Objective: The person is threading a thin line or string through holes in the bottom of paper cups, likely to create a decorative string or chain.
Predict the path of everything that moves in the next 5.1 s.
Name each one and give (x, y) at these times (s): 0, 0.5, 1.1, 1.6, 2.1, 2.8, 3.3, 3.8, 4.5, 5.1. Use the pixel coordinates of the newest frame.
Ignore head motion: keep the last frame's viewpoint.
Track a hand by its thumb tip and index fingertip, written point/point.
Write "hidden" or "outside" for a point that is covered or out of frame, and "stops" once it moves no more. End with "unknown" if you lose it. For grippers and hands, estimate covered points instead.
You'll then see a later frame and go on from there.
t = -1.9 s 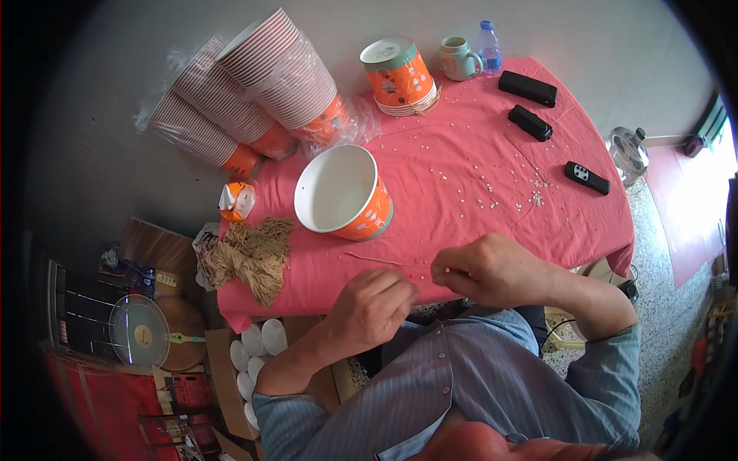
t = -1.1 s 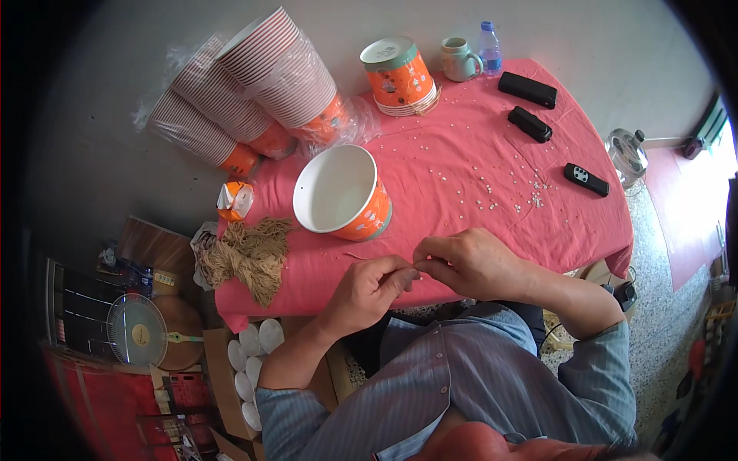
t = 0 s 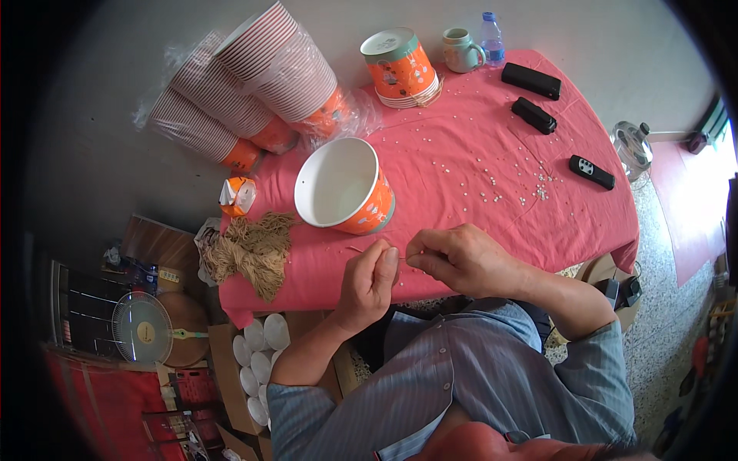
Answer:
orange paper bucket with white interior: (344, 187) (344, 187) (346, 181) (344, 183) (344, 183) (348, 181) (349, 184) (353, 175) (348, 174) (331, 172)
piece of tan twine: (402, 258) (402, 256) (429, 247) (427, 249) (426, 245) (381, 182) (406, 230) (398, 216) (387, 205) (350, 212)
left hand: (396, 251)/(391, 269) (350, 222)/(342, 217) (366, 203)/(358, 206) (366, 205)/(359, 205) (355, 186)/(354, 174) (336, 184)/(332, 178) (395, 239)/(391, 230) (390, 218)/(393, 212) (382, 210)/(388, 207) (352, 216)/(351, 213)
right hand: (418, 264)/(417, 256) (421, 241)/(421, 237) (395, 183)/(399, 179) (391, 185)/(396, 181) (385, 183)/(388, 181) (391, 188)/(393, 183) (410, 226)/(399, 232) (409, 227)/(408, 224) (395, 201)/(394, 182) (353, 202)/(342, 196)

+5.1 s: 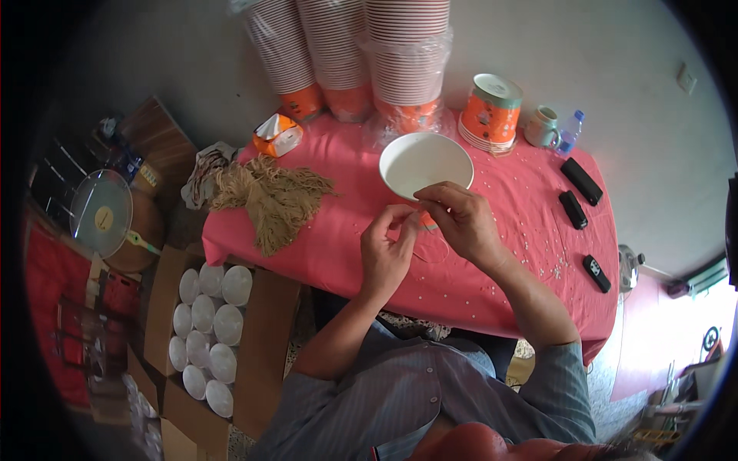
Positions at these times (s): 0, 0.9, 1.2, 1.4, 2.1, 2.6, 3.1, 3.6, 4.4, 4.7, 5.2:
piece of tan twine: (417, 212) (418, 237) (422, 236) (426, 240) (430, 242) (430, 240) (431, 246) (430, 245) stops
right hand: (430, 205)/(423, 194) (431, 219)/(430, 216) (432, 237)/(426, 234) (437, 235)/(432, 235) (428, 225)/(423, 219) (432, 211)/(432, 205) (432, 219)/(429, 210) (432, 214)/(432, 207) (432, 212)/(433, 206) (432, 210)/(434, 205) (441, 206)/(439, 199)

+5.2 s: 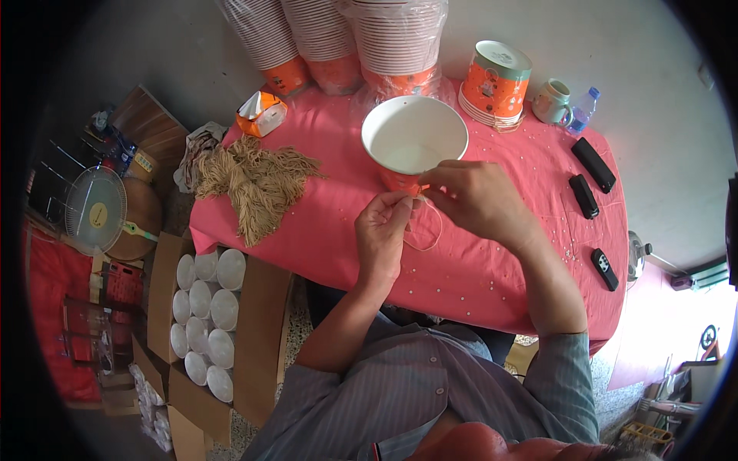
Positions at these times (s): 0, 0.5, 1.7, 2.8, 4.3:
piece of tan twine: (423, 230) (418, 225) (424, 228) (429, 232) (438, 210)
left hand: (408, 200)/(410, 195) (404, 206)/(409, 200) (425, 192)/(433, 194) (425, 200)/(436, 208) (432, 213)/(449, 214)
right hand: (434, 193)/(432, 185) (429, 210)/(426, 202) (435, 212)/(431, 211) (432, 186)/(433, 188) (443, 224)/(439, 229)

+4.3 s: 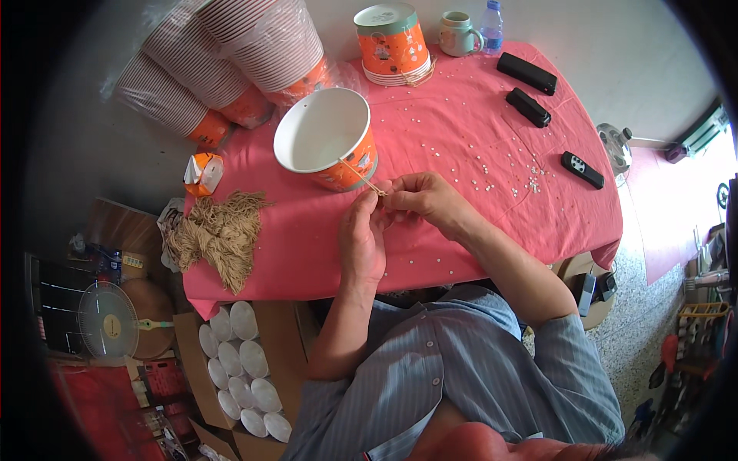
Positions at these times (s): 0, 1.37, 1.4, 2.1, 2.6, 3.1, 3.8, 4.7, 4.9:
orange paper bucket with white interior: (326, 139) (326, 139) (326, 139) (326, 139) (326, 139) (326, 139) (324, 137) (317, 137) (328, 162)
piece of tan twine: (375, 188) (375, 187) (375, 187) (371, 195) (369, 220) (386, 226) (408, 230) (478, 176) (461, 166)
left hand: (369, 193)/(388, 186) (373, 189)/(380, 188) (372, 189)/(379, 187) (351, 181)/(359, 182) (344, 203)/(337, 190) (376, 204)/(378, 192) (348, 166)/(348, 159) (352, 160)/(348, 157) (386, 167)/(377, 160)
right hand: (386, 198)/(386, 204) (389, 198)/(386, 206) (388, 197)/(384, 205) (388, 204)/(390, 221) (397, 206)/(396, 219) (404, 237)/(401, 246) (472, 302)/(464, 301) (640, 210)/(623, 194) (559, 136)/(549, 137)

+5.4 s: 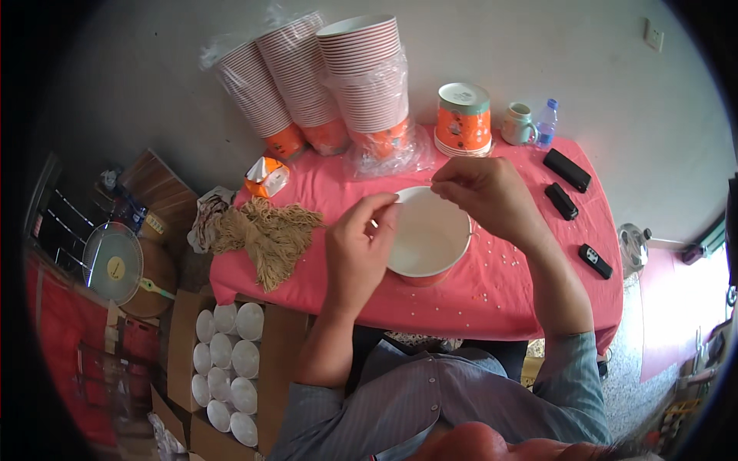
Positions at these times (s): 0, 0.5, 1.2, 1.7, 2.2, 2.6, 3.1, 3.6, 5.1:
orange paper bucket with white interior: (424, 235) (424, 235) (424, 235) (424, 235) (424, 235) (424, 235) (417, 229) (433, 215) (432, 208)
piece of tan twine: (455, 207) (404, 205) (391, 212) (384, 216) (388, 218) (383, 221) (390, 219) (481, 230) (468, 189)
left hand: (396, 212)/(390, 195) (403, 214)/(398, 196) (387, 207)/(380, 216) (376, 206)/(370, 229) (388, 216)/(379, 215) (381, 213)/(368, 225) (376, 239)/(368, 218) (379, 228)/(366, 201) (381, 228)/(380, 228)
right hand: (442, 186)/(440, 183) (416, 209)/(413, 203) (404, 213)/(403, 209) (398, 220)/(397, 215) (400, 217)/(399, 214) (398, 224)/(394, 220) (402, 221)/(401, 218) (399, 214)/(398, 212) (398, 220)/(396, 218)

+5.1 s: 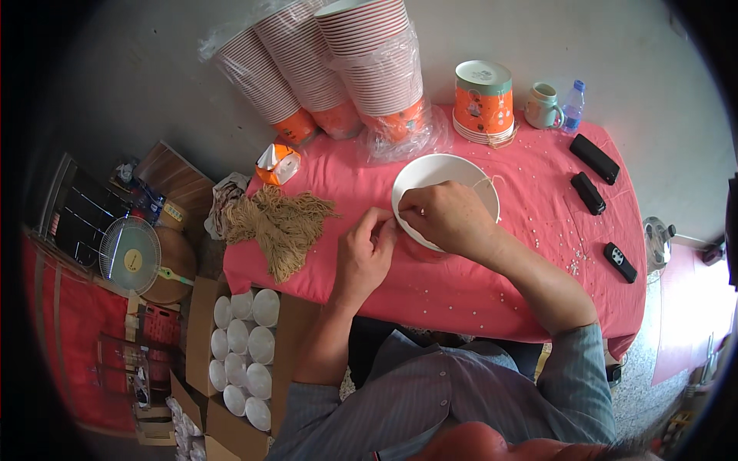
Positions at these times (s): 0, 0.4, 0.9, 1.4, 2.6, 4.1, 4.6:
orange paper bucket with white interior: (444, 206) (445, 206) (441, 205) (442, 225) stops
piece of tan twine: (488, 180) (484, 183) (485, 186) (483, 185) (407, 234) (410, 242) (415, 212)
left hand: (391, 221)/(391, 221) (388, 225)/(385, 211) (397, 223)/(393, 207) (389, 220)/(387, 214) (364, 213)/(366, 210) (396, 221)/(391, 216) (405, 222)/(405, 226)
right hand: (410, 213)/(408, 211) (410, 213)/(409, 210) (408, 217)/(410, 212) (414, 212)/(412, 207) (406, 205)/(404, 208) (411, 220)/(411, 214) (432, 210)/(406, 201)

